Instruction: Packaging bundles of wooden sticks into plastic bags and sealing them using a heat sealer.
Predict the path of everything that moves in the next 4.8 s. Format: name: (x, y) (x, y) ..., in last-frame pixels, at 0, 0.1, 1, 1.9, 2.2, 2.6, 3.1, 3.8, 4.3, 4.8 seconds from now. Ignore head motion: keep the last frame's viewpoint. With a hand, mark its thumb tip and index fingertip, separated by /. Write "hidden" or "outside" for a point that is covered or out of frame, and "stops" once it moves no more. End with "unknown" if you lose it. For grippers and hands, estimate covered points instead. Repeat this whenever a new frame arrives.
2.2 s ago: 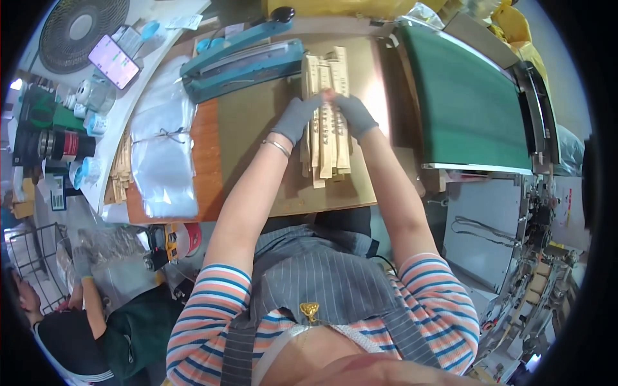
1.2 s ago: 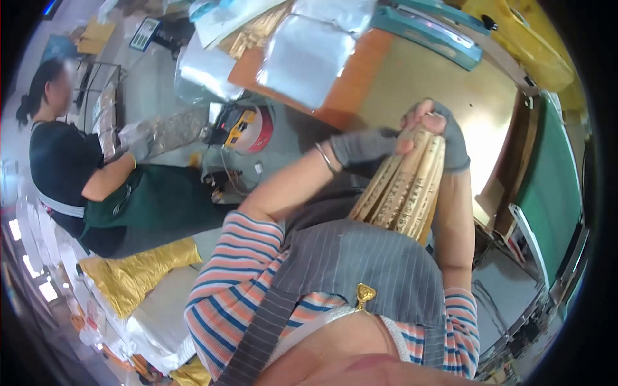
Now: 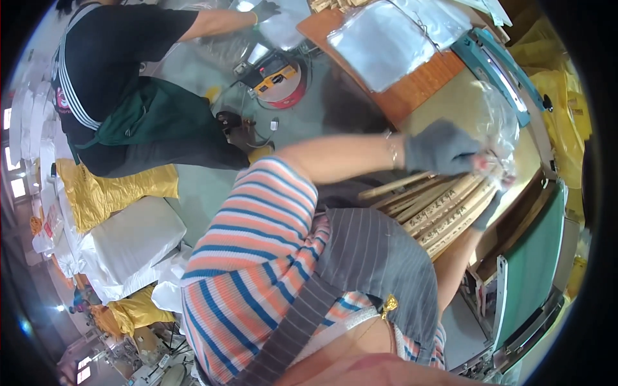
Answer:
bundle of paper-wrapped wooden sticks: (446, 207) (443, 212) (522, 164) (489, 133) (496, 124) (488, 121) (474, 116) (485, 128) (470, 102) (470, 102)
small clear plastic bag: (494, 130) (474, 181) (526, 162) (491, 132) (497, 122) (489, 119) (474, 116) (485, 128) (470, 102) (470, 102)
teal heat sealer: (496, 73) (496, 73) hidden (513, 85) (510, 84) (506, 80) (513, 93) stops
small clear plastic bag: hidden hidden hidden hidden hidden hidden hidden (454, 78) (503, 218) (507, 241)
left hand: (480, 175)/(461, 163) (453, 207)/(433, 189) (551, 121)/(540, 121) (494, 118)/(489, 116) (500, 106)/(496, 103) (493, 120)/(477, 114) (423, 103)/(421, 98) (437, 72)/(430, 77) (477, 135)/(470, 137) (488, 178)/(498, 170)
right hand: (507, 179)/(484, 149) (473, 220)/(459, 199) (561, 192)/(560, 190) (558, 102)/(557, 112) (541, 106)/(543, 115) (537, 115)/(541, 125) (498, 152)/(502, 150) (474, 166)/(475, 152) (499, 184)/(488, 190) (501, 204)/(497, 209)

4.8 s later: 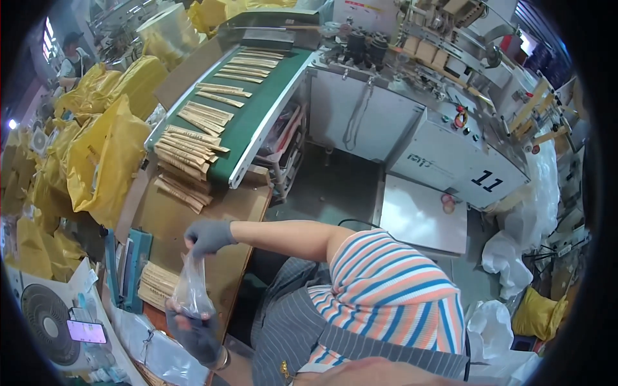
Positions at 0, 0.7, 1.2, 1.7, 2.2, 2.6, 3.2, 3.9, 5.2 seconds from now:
small clear plastic bag: (193, 288) (159, 290) (150, 291) (149, 267) (149, 267) (149, 267) (149, 267) (149, 267) (168, 290)
bundle of paper-wrapped wooden sticks: (183, 179) (183, 179) (174, 201) (167, 225) (176, 216) (173, 217) (169, 216) (168, 227) (215, 332)
left hand: (185, 311)/(175, 298) (183, 259)/(171, 264) (180, 262)/(168, 266) (188, 237)/(170, 240) (187, 232)/(172, 238) (185, 244)/(168, 246) (187, 246)/(169, 248) (159, 225)/(167, 227) (168, 306)/(166, 297)
right hand: (191, 261)/(198, 253) (224, 283)/(209, 265) (183, 199)/(187, 170) (197, 209)/(195, 205) (225, 250)/(223, 248) (220, 251)/(210, 246) (233, 94)/(234, 87) (166, 218)/(179, 206) (180, 297)/(167, 300)

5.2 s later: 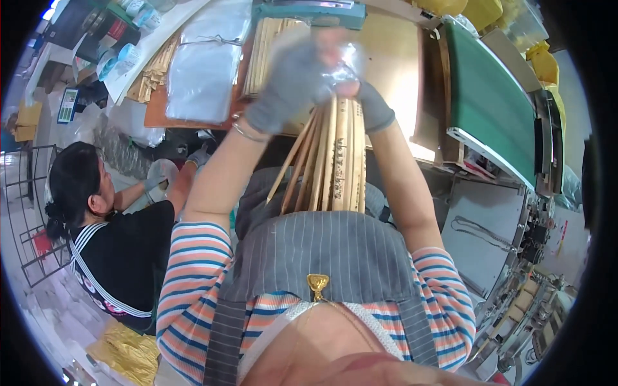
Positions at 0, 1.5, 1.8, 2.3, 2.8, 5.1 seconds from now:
teal heat sealer: (309, 12) (309, 12) (309, 12) outside (304, 7) (250, 41)
small clear plastic bag: (340, 66) (408, 64) (355, 56) (312, 50) (315, 54) hidden
bundle of paper-wrapped wooden sticks: (338, 154) (404, 70) (355, 58) (312, 52) (316, 55) hidden
large translucent bag with green print: (229, 190) (229, 190) (229, 190) (229, 190) (229, 190) (202, 180)
left hand: (340, 75)/(340, 67) (394, 27)/(394, 26) (373, 53)/(368, 25) (311, 29)/(311, 33) (311, 25)/(307, 25) (225, 180)/(222, 161)
right hand: (343, 85)/(318, 63) (468, 47)/(472, 33) (391, 8)/(397, 25) outside outside (227, 157)/(220, 148)

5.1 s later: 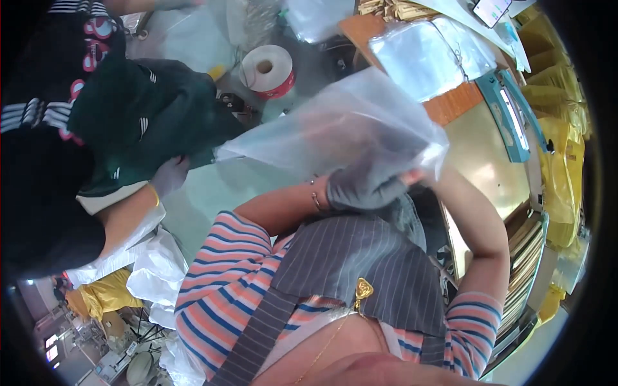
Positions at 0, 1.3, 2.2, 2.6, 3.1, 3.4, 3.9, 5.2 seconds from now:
bundle of paper-wrapped wooden sticks: hidden hidden (565, 126) (495, 86) (413, 101) (369, 113) (314, 131) (314, 131)
small clear plastic bag: hidden hidden (570, 138) (497, 92) hidden hidden hidden hidden
small clear plastic bag: hidden hidden (584, 168) (517, 100) hidden hidden hidden hidden
bundle of paper-wrapped wooden sticks: hidden hidden (575, 139) (514, 84) (427, 98) (377, 110) (314, 130) (314, 130)
large translucent bag with green print: (343, 125) (472, 244) (515, 231) (496, 212) (334, 166) (342, 151) (313, 127) (336, 110)
left hand: (411, 174)/(421, 159) (422, 319)/(400, 309) (434, 283)/(427, 269) (443, 304)/(451, 295) (280, 162)/(277, 155) (320, 137)/(318, 93) (264, 90)/(251, 84) outside
right hand: (385, 138)/(382, 123) (433, 299)/(433, 285) (487, 247)/(489, 228) (456, 231)/(452, 216) (318, 180)/(324, 173) (327, 195)/(323, 181) (342, 187)/(341, 174) (429, 5)/outside

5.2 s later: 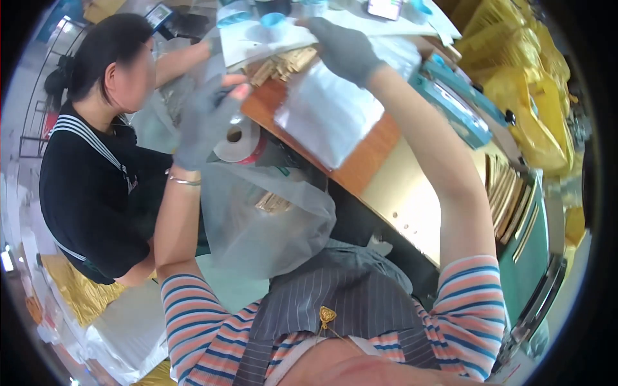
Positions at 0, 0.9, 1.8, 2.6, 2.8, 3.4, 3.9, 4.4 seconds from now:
blue and white label strip: (314, 8) (233, 85) hidden hidden hidden hidden hidden hidden
bundle of paper-wrapped wooden sticks: (506, 198) (506, 198) (506, 198) (479, 177) (484, 188) (464, 249) (416, 261) (406, 255)
small clear plastic bag: hidden hidden hidden hidden hidden hidden (327, 109) (415, 150)
left hand: (240, 90)/(239, 81) (184, 98)/(188, 93) (224, 124)/(232, 121) (484, 155)/(473, 158) (486, 175)/(472, 167) (449, 240)/(462, 214) (320, 125)/(309, 117) (410, 149)/(398, 154)
right hand: (319, 45)/(303, 27) (264, 81)/(257, 74) (455, 181)/(466, 170) (492, 173)/(481, 182) (488, 181)/(477, 173) (476, 219)/(495, 186) (453, 208)/(444, 210) (424, 181)/(407, 169)

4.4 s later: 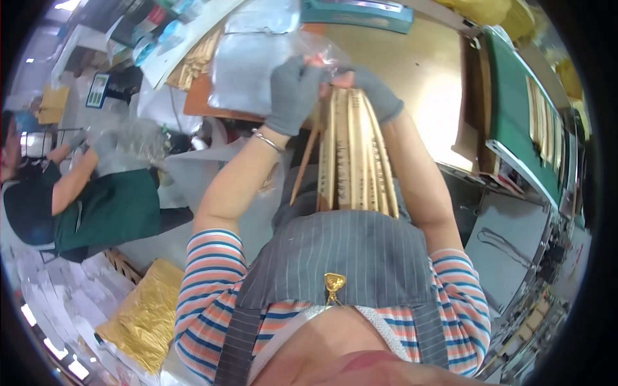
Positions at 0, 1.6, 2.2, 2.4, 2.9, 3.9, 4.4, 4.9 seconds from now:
bundle of paper-wrapped wooden sticks: (352, 150) (384, 94) (422, 86) (442, 76) (404, 70) (360, 49) (343, 59) (331, 54)
small clear plastic bag: (319, 56) (378, 87) (415, 81) (436, 72) (400, 68) (360, 50) (342, 60) (331, 54)
loose bunch of paper-wrapped wooden sticks: hidden (469, 64) (469, 64) (469, 64) (469, 64) (469, 64) (450, 71) (442, 66)
left hand: (311, 58)/(309, 70) (390, 113)/(370, 117) (386, 61)/(381, 51) (388, 29)/(377, 39) (426, 17)/(422, 9) (353, 39)/(352, 45) (341, 36)/(328, 26) (408, 43)/(395, 32)
right hand: (344, 77)/(325, 77) (388, 103)/(396, 94) (452, 86)/(460, 85) (485, 65)/(483, 64) (435, 43)/(436, 40) outside (447, 49)/(477, 54) (449, 99)/(450, 101)

